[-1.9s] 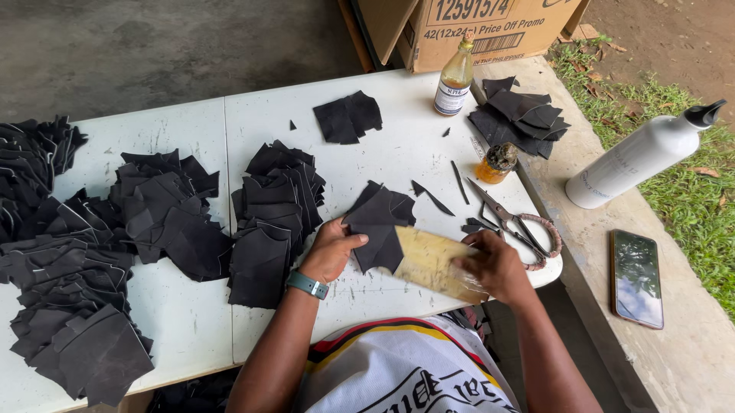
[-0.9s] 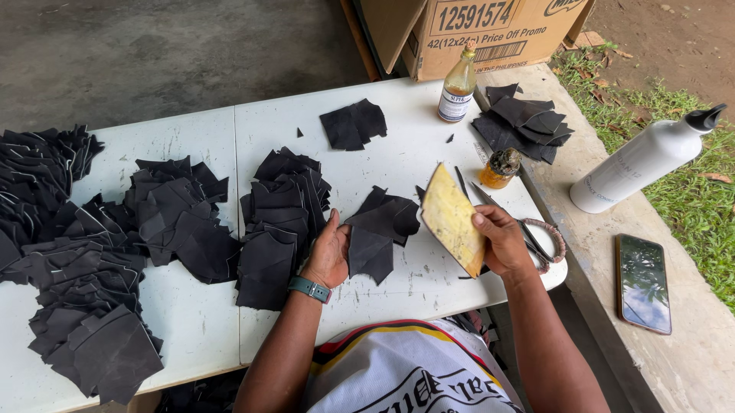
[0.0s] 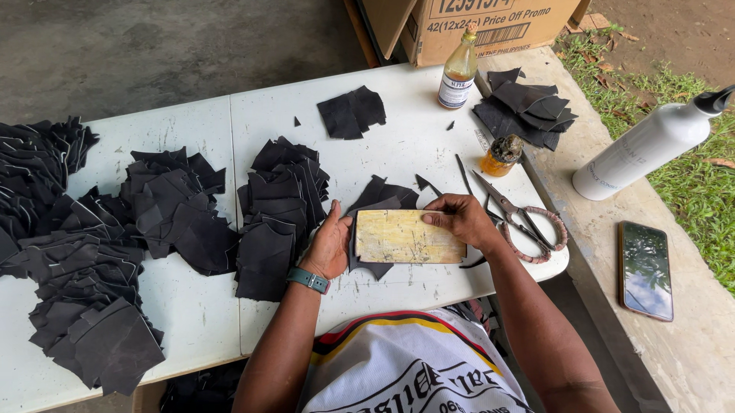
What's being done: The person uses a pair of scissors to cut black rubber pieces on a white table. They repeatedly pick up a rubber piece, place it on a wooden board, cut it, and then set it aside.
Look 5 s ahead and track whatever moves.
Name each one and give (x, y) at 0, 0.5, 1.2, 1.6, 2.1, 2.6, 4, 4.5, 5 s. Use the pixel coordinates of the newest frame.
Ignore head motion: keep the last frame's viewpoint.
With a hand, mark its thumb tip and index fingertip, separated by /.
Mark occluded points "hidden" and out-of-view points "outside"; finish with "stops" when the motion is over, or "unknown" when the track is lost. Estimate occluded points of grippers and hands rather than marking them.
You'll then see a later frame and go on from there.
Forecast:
yellowish wooden board: (410, 236) (413, 243) (431, 266) stops
scissors with wrapped handles: (517, 216) (517, 216) (513, 224) (495, 240) (442, 262) (438, 259) (504, 212) stops
pointed black rubber piece: (367, 239) (365, 222) (353, 206) (370, 201) (397, 209) (397, 215) (270, 263) (264, 266) (264, 266)
left hand: (333, 202)/(373, 216) (348, 211)/(363, 210) (360, 216)/(342, 174) (379, 210)/(376, 183) (407, 213)/(405, 185) (407, 220)/(404, 189) (278, 257)/(272, 230) (382, 210)/(360, 192) (375, 206)/(370, 191)
right hand: (424, 220)/(424, 214) (427, 226)/(428, 221) (524, 248)/(529, 230) (466, 257)/(471, 255) (415, 269)/(415, 259) (413, 268)/(416, 274) (505, 232)/(523, 213) (399, 220)/(412, 216) (441, 273)/(443, 258)

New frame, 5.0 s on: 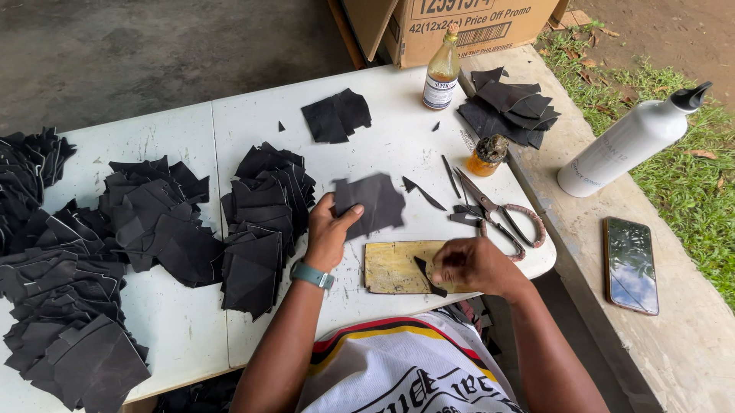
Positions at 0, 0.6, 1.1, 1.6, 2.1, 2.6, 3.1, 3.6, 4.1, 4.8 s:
yellowish wooden board: (418, 267) (418, 267) (416, 271) (420, 274) (512, 201) (498, 201) (415, 241) (413, 239) (424, 250) (409, 251)
squarish black rubber piece: (370, 204) (389, 252) (373, 237) (371, 241) (372, 240) (376, 244) (374, 239) (375, 240) (360, 282) (354, 282)
narrow black rubber scrap: (427, 275) (445, 288) stops
left hand: (365, 211)/(359, 197) (370, 237)/(380, 236) (348, 221)/(372, 219) (328, 218)/(371, 219) (325, 216)/(373, 218) (328, 217)/(377, 220) (331, 217)/(378, 219) (335, 218)/(378, 222) (371, 200)/(400, 241) (376, 194)/(403, 240)
right hand: (433, 277)/(434, 262) (406, 257)/(413, 245) (437, 289)/(445, 247) (444, 277)/(456, 249) (556, 214)/(563, 209) (517, 199)/(508, 195) (447, 217)/(453, 211) (442, 218)/(448, 211) (448, 217)/(451, 206) (434, 218)/(438, 206)

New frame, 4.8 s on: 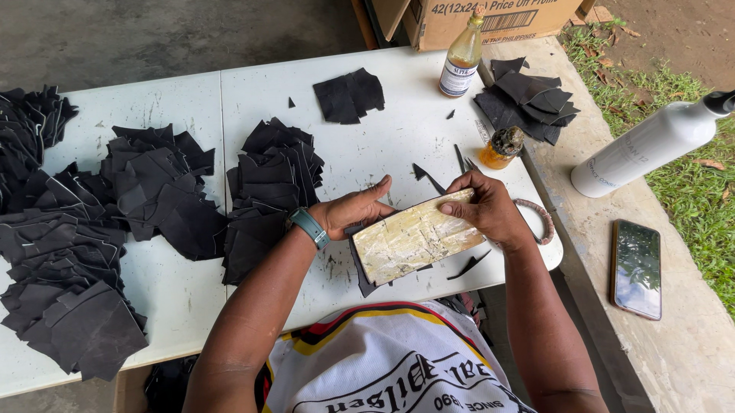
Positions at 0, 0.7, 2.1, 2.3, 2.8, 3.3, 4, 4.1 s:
yellowish wooden board: (418, 237) (429, 216) (421, 253) stops
scissors with wrapped handles: (523, 213) (523, 213) (505, 210) (512, 214) (449, 247) (429, 249) (429, 241) (428, 243)
squarish black rubber piece: (365, 264) (368, 227) (356, 185) (362, 182) (363, 160) (364, 164) (376, 182) (378, 185)
left hand: (387, 177)/(410, 227) (334, 190)/(372, 196) (353, 198)/(349, 171) (370, 206)/(367, 174) (374, 188)/(366, 153) (379, 193)/(371, 160) (390, 210)/(385, 176) (390, 210)/(386, 176)
right hand: (443, 207)/(448, 195) (460, 196)/(468, 187) (508, 230)/(522, 211) (514, 235)/(524, 220) (424, 263)/(424, 255) (401, 259)/(414, 257) (407, 253)/(410, 255) (406, 252)/(408, 259)

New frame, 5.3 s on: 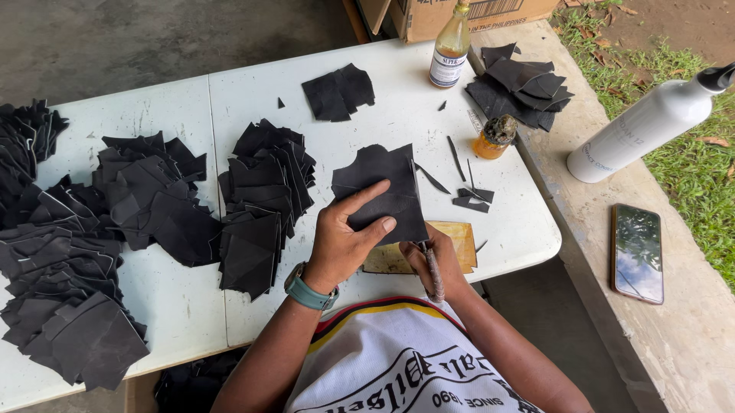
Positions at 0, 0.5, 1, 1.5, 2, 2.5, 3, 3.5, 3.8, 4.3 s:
yellowish wooden board: (419, 249) (419, 249) (419, 249) (423, 252) (429, 233) (422, 234) (432, 262) (433, 251) (499, 174) (534, 175)
scissors with wrapped handles: (425, 239) (434, 227) (490, 205) (486, 198) stops
squarish black rubber piece: (379, 195) (394, 209) (363, 216) (351, 209) (379, 236) (376, 233) (271, 251) (257, 240) (255, 248) (255, 248)
left hand: (392, 221)/(386, 183) (405, 236)/(404, 199) (358, 219)/(351, 190) (311, 192)/(343, 187) (355, 212)/(380, 207) (352, 214)/(373, 208) (261, 237)/(261, 218) (286, 274)/(239, 223) (301, 266)/(259, 222) (431, 188)/(418, 152)
right hand: (404, 247)/(409, 249) (416, 239)/(411, 242) (487, 227)/(508, 202) (450, 254)/(460, 239) (458, 227)/(456, 207) (450, 227)/(449, 207) (456, 255)/(452, 236) (460, 246)/(455, 224) (524, 204)/(536, 197) (553, 211)/(548, 207)

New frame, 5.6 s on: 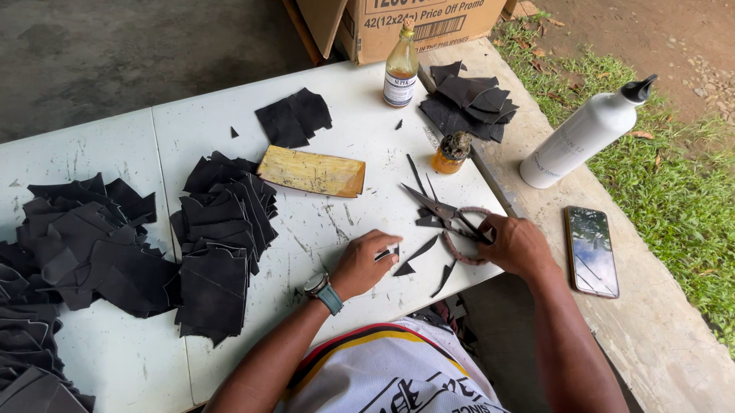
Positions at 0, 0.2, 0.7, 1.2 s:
scissors with wrapped handles: (454, 219) (452, 219) (468, 219) (512, 193)
left hand: (396, 258)/(401, 241) (405, 279)/(412, 252) (400, 267)/(402, 255) (409, 158)/(408, 139)
right hand: (483, 249)/(484, 229) (485, 242)/(482, 221) (496, 240)/(482, 215) (530, 229)/(521, 205)

